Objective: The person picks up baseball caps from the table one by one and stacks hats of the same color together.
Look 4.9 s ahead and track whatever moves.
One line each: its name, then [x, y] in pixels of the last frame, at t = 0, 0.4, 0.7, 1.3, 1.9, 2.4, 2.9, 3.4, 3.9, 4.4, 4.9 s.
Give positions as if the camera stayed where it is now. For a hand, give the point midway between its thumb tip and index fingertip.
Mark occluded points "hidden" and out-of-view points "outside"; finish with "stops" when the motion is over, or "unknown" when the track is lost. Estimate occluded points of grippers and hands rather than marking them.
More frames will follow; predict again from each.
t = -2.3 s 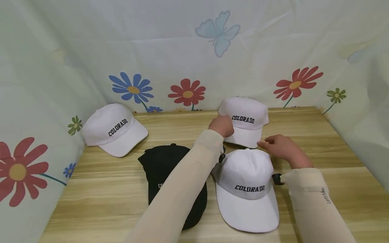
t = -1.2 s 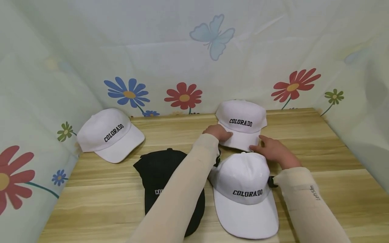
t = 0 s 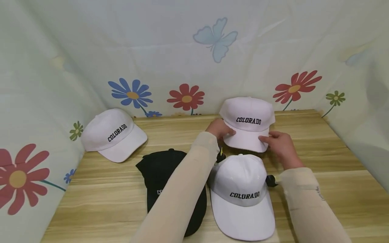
white COLORADO baseball cap: [247, 122] [251, 115] [252, 110] [254, 113] [257, 121] [254, 133] [251, 148] [253, 159] [253, 168] [250, 181] [252, 187]
left hand: [234, 131] [237, 125] [236, 121] [236, 125] [237, 130] [235, 142] [230, 155] [232, 166] [232, 175] [230, 185] [231, 190]
right hand: [265, 133] [268, 126] [269, 122] [272, 126] [277, 134] [277, 144] [275, 156] [277, 165] [278, 171] [275, 184] [274, 190]

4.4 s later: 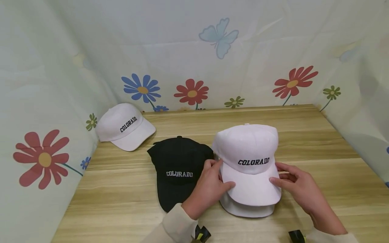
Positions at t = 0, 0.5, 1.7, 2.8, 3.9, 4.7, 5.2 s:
white COLORADO baseball cap: [249, 163] [250, 169] [247, 173] [255, 154] stops
left hand: [232, 169] [232, 173] [229, 180] [230, 174] [189, 138] [166, 133] [154, 134]
right hand: [272, 168] [272, 174] [268, 181] [258, 163] [195, 133] [177, 122] [170, 122]

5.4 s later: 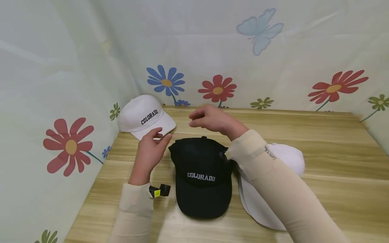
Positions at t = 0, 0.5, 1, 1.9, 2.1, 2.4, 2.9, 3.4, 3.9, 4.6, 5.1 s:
left hand: [171, 131] [158, 130] [151, 132] [145, 131] [144, 132] [144, 132] [144, 132] [144, 130] [140, 129] stops
right hand: [193, 121] [186, 116] [183, 114] [174, 109] [173, 110] [172, 112] [170, 118] stops

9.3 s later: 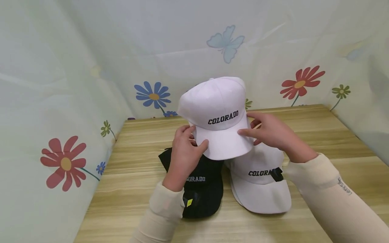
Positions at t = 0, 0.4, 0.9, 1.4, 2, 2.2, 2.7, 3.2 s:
white COLORADO baseball cap: [218, 117] [232, 124] [251, 134] [261, 146] [263, 156] [263, 159] [261, 169] [260, 175]
left hand: [206, 133] [221, 140] [239, 150] [248, 162] [249, 171] [248, 173] [247, 182] [247, 188]
right hand: [240, 126] [255, 131] [273, 142] [283, 155] [285, 164] [285, 166] [282, 177] [282, 183]

